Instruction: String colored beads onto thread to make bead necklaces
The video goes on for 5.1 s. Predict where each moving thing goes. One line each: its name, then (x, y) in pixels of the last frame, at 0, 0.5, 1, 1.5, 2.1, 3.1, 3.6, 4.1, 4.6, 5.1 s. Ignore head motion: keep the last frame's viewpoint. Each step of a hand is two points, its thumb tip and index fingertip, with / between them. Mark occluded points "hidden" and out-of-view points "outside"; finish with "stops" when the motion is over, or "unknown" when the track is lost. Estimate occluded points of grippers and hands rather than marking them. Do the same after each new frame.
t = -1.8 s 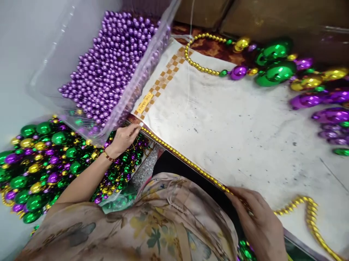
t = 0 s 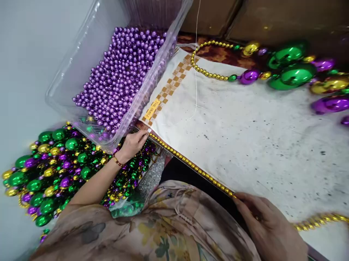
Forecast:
short gold bead strand: (190, 164) (203, 175) outside hidden hidden hidden (230, 99) hidden hidden hidden
long gold bead strand: (324, 220) outside hidden hidden hidden hidden hidden hidden hidden hidden
left hand: (149, 135)/(150, 135) (147, 135)/(147, 133) (234, 150)/(239, 130) outside/(330, 248) outside/(319, 246) (243, 140)/(229, 136) (169, 101)/(167, 105) (258, 184)/(260, 136) unknown
right hand: (237, 199)/(235, 197) (242, 202)/(237, 200) (318, 233)/(311, 231) unknown

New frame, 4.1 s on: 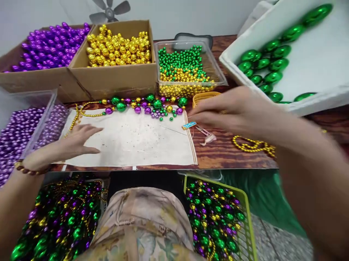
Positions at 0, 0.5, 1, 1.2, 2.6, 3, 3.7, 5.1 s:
pink thread snips: (206, 133) (206, 133) (205, 129) (213, 124) (212, 142) (166, 142) (163, 143) (210, 136)
left hand: (105, 147)/(104, 130) (148, 120)/(149, 126) (135, 124)/(136, 128) (135, 125)/(136, 129) (136, 128)/(136, 132) (133, 132)/(133, 137) (132, 132)/(133, 137) (139, 140)/(139, 143)
right hand: (182, 107)/(181, 121) (190, 117)/(191, 122) (206, 132)/(205, 131) (219, 122)/(214, 121) (213, 145)/(215, 146) (163, 144)/(163, 142) (163, 145)/(164, 143) (163, 146)/(162, 148)

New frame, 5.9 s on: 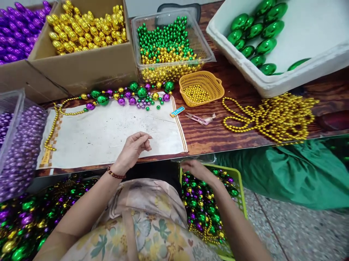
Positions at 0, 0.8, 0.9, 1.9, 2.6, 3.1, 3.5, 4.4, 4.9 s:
long beading needle: (162, 120) (162, 120) (162, 120) (169, 111) (142, 143) (146, 134) stops
thin white thread: hidden (172, 138) (173, 138) (174, 134) (150, 133) stops
left hand: (151, 134)/(150, 138) (164, 146)/(166, 150) (166, 146)/(167, 150) (173, 110)/(173, 111) (148, 132)/(151, 131) (145, 132)/(148, 132) stops
right hand: (175, 161)/(178, 166) (177, 129)/(175, 131) (177, 129)/(176, 132) (175, 132)/(172, 136) (154, 133)/(153, 136) (150, 133)/(148, 136) stops

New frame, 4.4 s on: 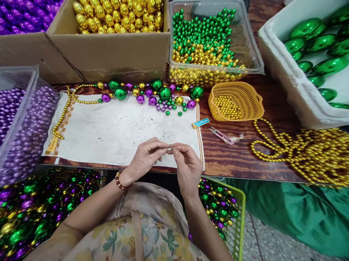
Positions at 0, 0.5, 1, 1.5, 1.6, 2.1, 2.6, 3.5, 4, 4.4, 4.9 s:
long beading needle: (168, 149) (168, 149) (167, 149) (160, 145) (160, 146) (179, 154) (191, 146) (173, 141) (169, 139) (164, 134) (161, 136)
thin white thread: (172, 146) (172, 146) (171, 148) (209, 153) (216, 163) (205, 169) (219, 148) hidden hidden (235, 147) (233, 146)
small green bead: (167, 113) (167, 113) (167, 113) (167, 113) (167, 113) (167, 113) (167, 113) (162, 112) (161, 120) (170, 147) (167, 149)
large purple bead: (140, 99) (140, 99) (140, 99) (140, 99) (140, 99) (140, 99) (140, 99) (140, 99) (140, 99) (142, 97) (148, 102)
left hand: (169, 150)/(173, 148) (168, 151)/(174, 149) (164, 151)/(173, 151) (159, 147)/(165, 144) (158, 148)/(164, 143) (174, 154)/(175, 154) (162, 113)/(165, 112) (162, 108)/(168, 110) (160, 111)/(165, 119) (144, 95)/(139, 96) (149, 105)/(146, 95)
right hand: (174, 149)/(171, 150) (173, 149)/(171, 151) (174, 149)/(170, 152) (246, 164)/(240, 165) (273, 180)/(267, 184) (201, 165)/(195, 157) (198, 164)/(194, 163) (180, 155)/(174, 153) (176, 156)/(171, 155) (173, 153)/(169, 154) (171, 155)/(166, 156)

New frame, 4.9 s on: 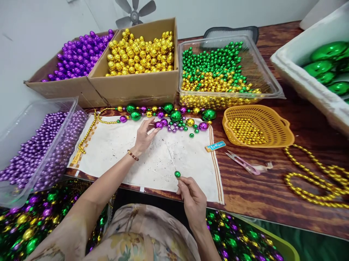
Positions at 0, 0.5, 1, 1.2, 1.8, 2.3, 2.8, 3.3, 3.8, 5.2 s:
long beading needle: (171, 158) (171, 160) (168, 163) (167, 164) (164, 162) (168, 161) (165, 161) (166, 160) (162, 161) (182, 146)
small green bead: (177, 174) (176, 176) (172, 180) (171, 180) (168, 178) (169, 174) (166, 175) (168, 172) (165, 177) (183, 168)
large purple bead: (159, 125) (161, 137) (159, 138) (157, 137) (157, 137) (163, 144) (159, 141) (159, 144) (153, 139) (182, 157)
left hand: (160, 128)/(158, 118) (161, 141)/(162, 132) (163, 142)/(160, 134) (161, 140)/(158, 133) (158, 135)/(155, 132) (166, 147)/(161, 139) (163, 145)/(157, 137) (159, 147)/(163, 134) (156, 140)/(156, 133) (179, 157)/(180, 148)
right hand: (181, 181)/(176, 181) (179, 183)/(175, 183) (175, 188)/(171, 188) (174, 188)/(169, 187) (171, 186)/(167, 185) (171, 182)/(167, 181) (168, 182)/(164, 181) (170, 179)/(166, 179) (167, 184)/(163, 184) (184, 172)/(181, 174)

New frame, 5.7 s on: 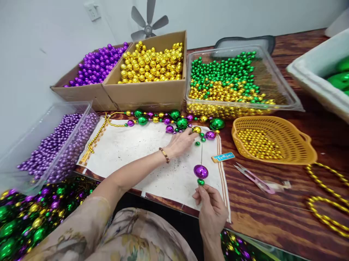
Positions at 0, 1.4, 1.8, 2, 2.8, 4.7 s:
short gold bead strand: (97, 135) (97, 135) (97, 135) (97, 135) (97, 135) (108, 123)
long beading needle: (201, 159) hidden (199, 153) (184, 151) (168, 142) hidden
thin white thread: (267, 199) hidden (287, 201) hidden hidden (300, 227)
small green bead: (201, 182) hidden (203, 180) (191, 179) (168, 162) hidden
large purple bead: (201, 171) hidden (201, 166) (187, 164) (168, 151) (113, 148)
small gold bead: hidden (237, 87) (196, 119) (179, 128) (168, 142) hidden
left hand: (192, 140)/(196, 138) (239, 86)/(239, 87) (199, 114)/(203, 114) (179, 124)/(181, 126) (167, 138)/(171, 139) (123, 145)/(129, 143)

